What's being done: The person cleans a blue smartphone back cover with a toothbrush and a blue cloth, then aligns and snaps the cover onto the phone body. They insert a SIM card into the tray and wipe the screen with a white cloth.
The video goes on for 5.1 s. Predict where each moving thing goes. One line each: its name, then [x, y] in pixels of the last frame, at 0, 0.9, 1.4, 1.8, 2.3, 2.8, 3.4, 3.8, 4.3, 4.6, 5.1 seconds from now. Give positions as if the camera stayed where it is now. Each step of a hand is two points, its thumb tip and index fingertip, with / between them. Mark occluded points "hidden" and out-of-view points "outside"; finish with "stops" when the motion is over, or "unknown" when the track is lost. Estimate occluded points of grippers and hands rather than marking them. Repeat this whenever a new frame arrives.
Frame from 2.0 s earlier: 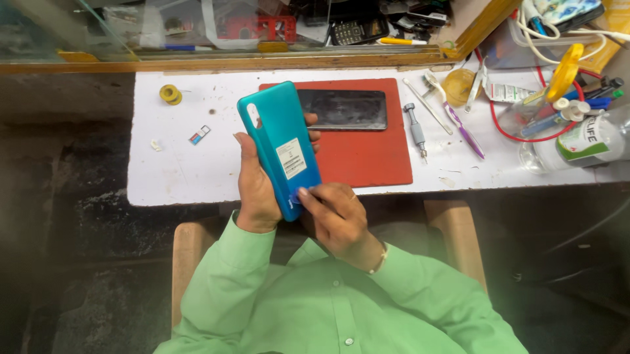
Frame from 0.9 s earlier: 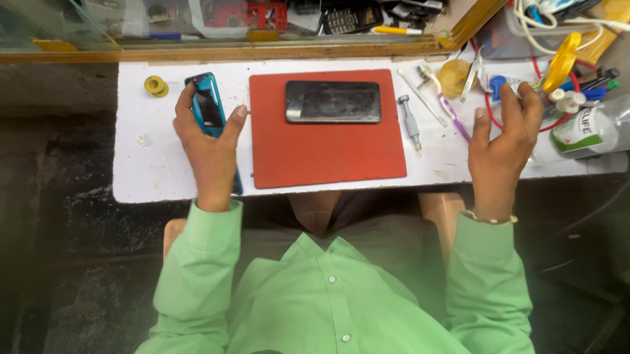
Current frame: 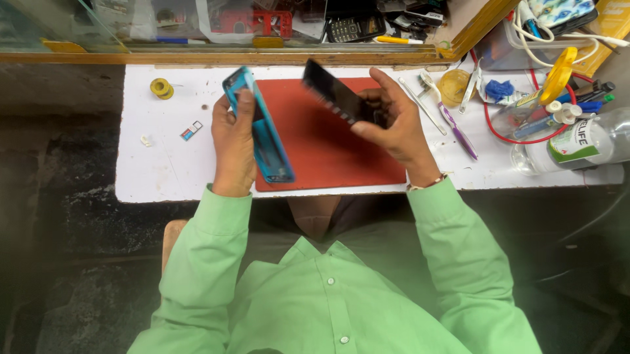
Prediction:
teal-blue phone back cover: [261, 128] [291, 115] [291, 115] [287, 117] [275, 119] stops
black smartphone body: [343, 98] [379, 95] [381, 100] [372, 99] [333, 122] [322, 135] [333, 151] [334, 158] [332, 158] [327, 147] [332, 138]
small blue cloth: [499, 90] [499, 90] [499, 90] [499, 90] [499, 90] [423, 101] [321, 114] [327, 106] [333, 112] [455, 87] [463, 91]
left hand: [243, 96]/[245, 90] [260, 99]/[269, 81] [257, 101]/[268, 83] [261, 99]/[267, 84] [299, 118]/[286, 96] [313, 121]/[319, 106] [330, 133]/[336, 116] [336, 143]/[340, 120] [332, 143]/[339, 125] [318, 130]/[325, 112] [311, 110]/[297, 86]
right hand: [355, 129]/[368, 72] [414, 114]/[357, 94] [418, 113]/[358, 102] [409, 113]/[355, 98] [366, 117]/[323, 119] [485, 87]/[498, 76] [330, 119]/[327, 109] [331, 116]/[329, 101] [343, 107]/[341, 96] [466, 74]/[502, 47] [351, 134]/[326, 125]

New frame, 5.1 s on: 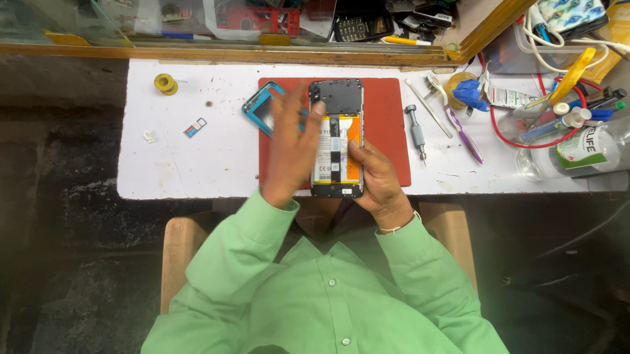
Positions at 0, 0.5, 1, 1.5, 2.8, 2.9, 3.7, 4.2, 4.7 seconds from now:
teal-blue phone back cover: [273, 114] [312, 142] [307, 151] [308, 151] [334, 94] [336, 99] [330, 103] stops
black smartphone body: [337, 139] [374, 109] [314, 146] [314, 147] [334, 106] [334, 110] [326, 118] stops
left hand: [316, 110]/[302, 85] [268, 124]/[262, 128] [269, 131]/[267, 133] [276, 137]/[272, 136] [313, 120]/[312, 105] [316, 123]/[315, 109] [318, 107]/[324, 91] stops
right hand: [356, 136]/[331, 125] [378, 123]/[369, 89] [320, 175]/[317, 137] [316, 176]/[314, 142] [373, 99]/[392, 59] [372, 109]/[375, 79] [351, 122]/[353, 92] [351, 114]/[355, 94] [342, 114]/[345, 94]

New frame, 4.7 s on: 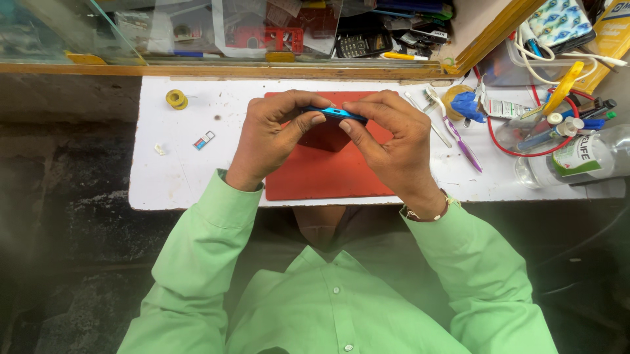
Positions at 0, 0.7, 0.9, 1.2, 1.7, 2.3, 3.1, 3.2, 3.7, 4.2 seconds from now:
teal-blue phone back cover: [334, 114] [332, 113] [333, 119] [334, 121] [325, 129] [326, 127] [319, 131] [318, 131] [327, 131] [334, 132]
black smartphone body: [330, 129] [328, 128] [331, 130] [330, 132] [325, 136] [326, 137] [322, 139] [321, 139] [327, 140] [334, 140]
left hand: [320, 115]/[325, 105] [315, 113]/[318, 101] [324, 128]/[330, 108] [327, 124]/[334, 113] [311, 135]/[310, 119] [309, 133]/[309, 124] stops
right hand: [344, 125]/[347, 105] [347, 126]/[353, 109] [346, 127]/[353, 112] [339, 127]/[345, 110] [340, 140]/[340, 125] [347, 134]/[353, 131] [324, 140]/[326, 125] [323, 139]/[326, 129] [341, 141]/[345, 128] [362, 142]/[366, 128]

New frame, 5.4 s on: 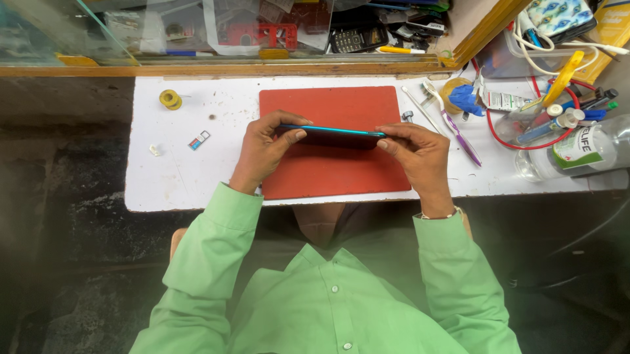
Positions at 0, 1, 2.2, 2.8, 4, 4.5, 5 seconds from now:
teal-blue phone back cover: [333, 131] [334, 129] [317, 125] [336, 128] [355, 122] [336, 141] [334, 144]
black smartphone body: [333, 139] [334, 138] [317, 134] [336, 135] [360, 119] [345, 138] [341, 142]
left hand: [303, 133]/[304, 124] [303, 130]/[304, 122] [282, 115]/[281, 102] [306, 132]/[305, 117] [239, 119]/[225, 106] [202, 148]/[189, 140] [205, 144]/[191, 143]
right hand: [379, 143]/[382, 128] [373, 150]/[379, 128] [327, 139]/[332, 122] [352, 143]/[355, 122] [373, 130]/[367, 113] [364, 144]/[351, 138] [357, 147]/[346, 142]

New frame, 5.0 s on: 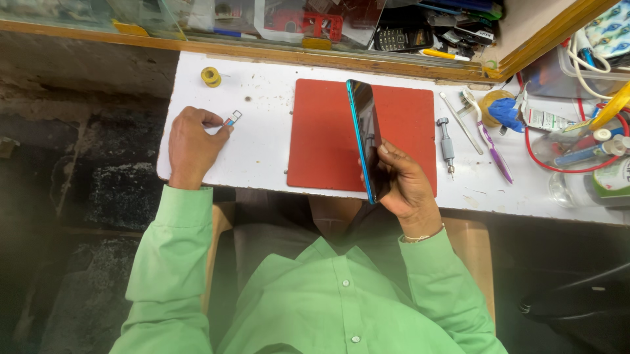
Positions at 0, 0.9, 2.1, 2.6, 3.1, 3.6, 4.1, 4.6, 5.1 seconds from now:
teal-blue phone back cover: [360, 142] [356, 142] [352, 144] [351, 145] [348, 146] [348, 148] [350, 148] [350, 150] [362, 135]
SIM card tray: [232, 119] [235, 122] [236, 142] [234, 142] [243, 174] [244, 175] [242, 176] [243, 180] [235, 160]
left hand: [233, 126]/[220, 123] [231, 127]/[221, 127] [232, 154]/[225, 154] [256, 169]/[231, 140] [252, 196]/[243, 172] [232, 180]/[242, 195] [239, 177]/[242, 192] [237, 184]/[243, 195] [227, 166]/[233, 175]
right hand: [383, 148]/[372, 141] [379, 148]/[367, 138] [376, 148]/[364, 138] [376, 149]/[364, 138] [373, 150]/[361, 139] [372, 150]/[362, 140] [374, 149]/[363, 141] [373, 151]/[360, 141] [378, 138]/[372, 123]

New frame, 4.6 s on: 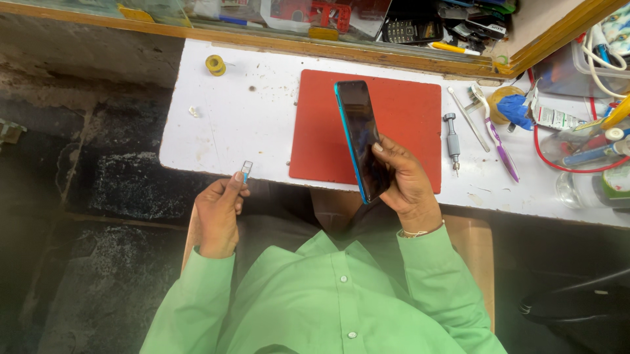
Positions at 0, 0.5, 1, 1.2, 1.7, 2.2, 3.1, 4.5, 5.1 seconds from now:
teal-blue phone back cover: [353, 144] [366, 129] [373, 127] [372, 121] stops
black smartphone body: [363, 142] [370, 127] [378, 124] stops
SIM card tray: [245, 172] [237, 151] [218, 154] [230, 152] [258, 144] [326, 124] [347, 133] [349, 157] [346, 137]
small SIM card: hidden hidden [242, 169] [242, 169] [295, 151] [356, 131] [364, 129] [354, 159] [352, 137]
left hand: [239, 176]/[245, 187] [230, 157]/[235, 166] [206, 159]/[212, 168] [220, 156]/[223, 164] [249, 147]/[248, 161] [315, 125]/[309, 137] [340, 134]/[327, 145] [346, 150]/[348, 153] [341, 133]/[339, 135]
right hand: [377, 147]/[365, 136] [383, 133]/[378, 118] [382, 129]/[399, 113] [280, 184]/[279, 166] [250, 183]/[241, 176] [359, 132]/[360, 120] [366, 128]/[365, 124] [356, 158]/[357, 136] [356, 129]/[356, 125]

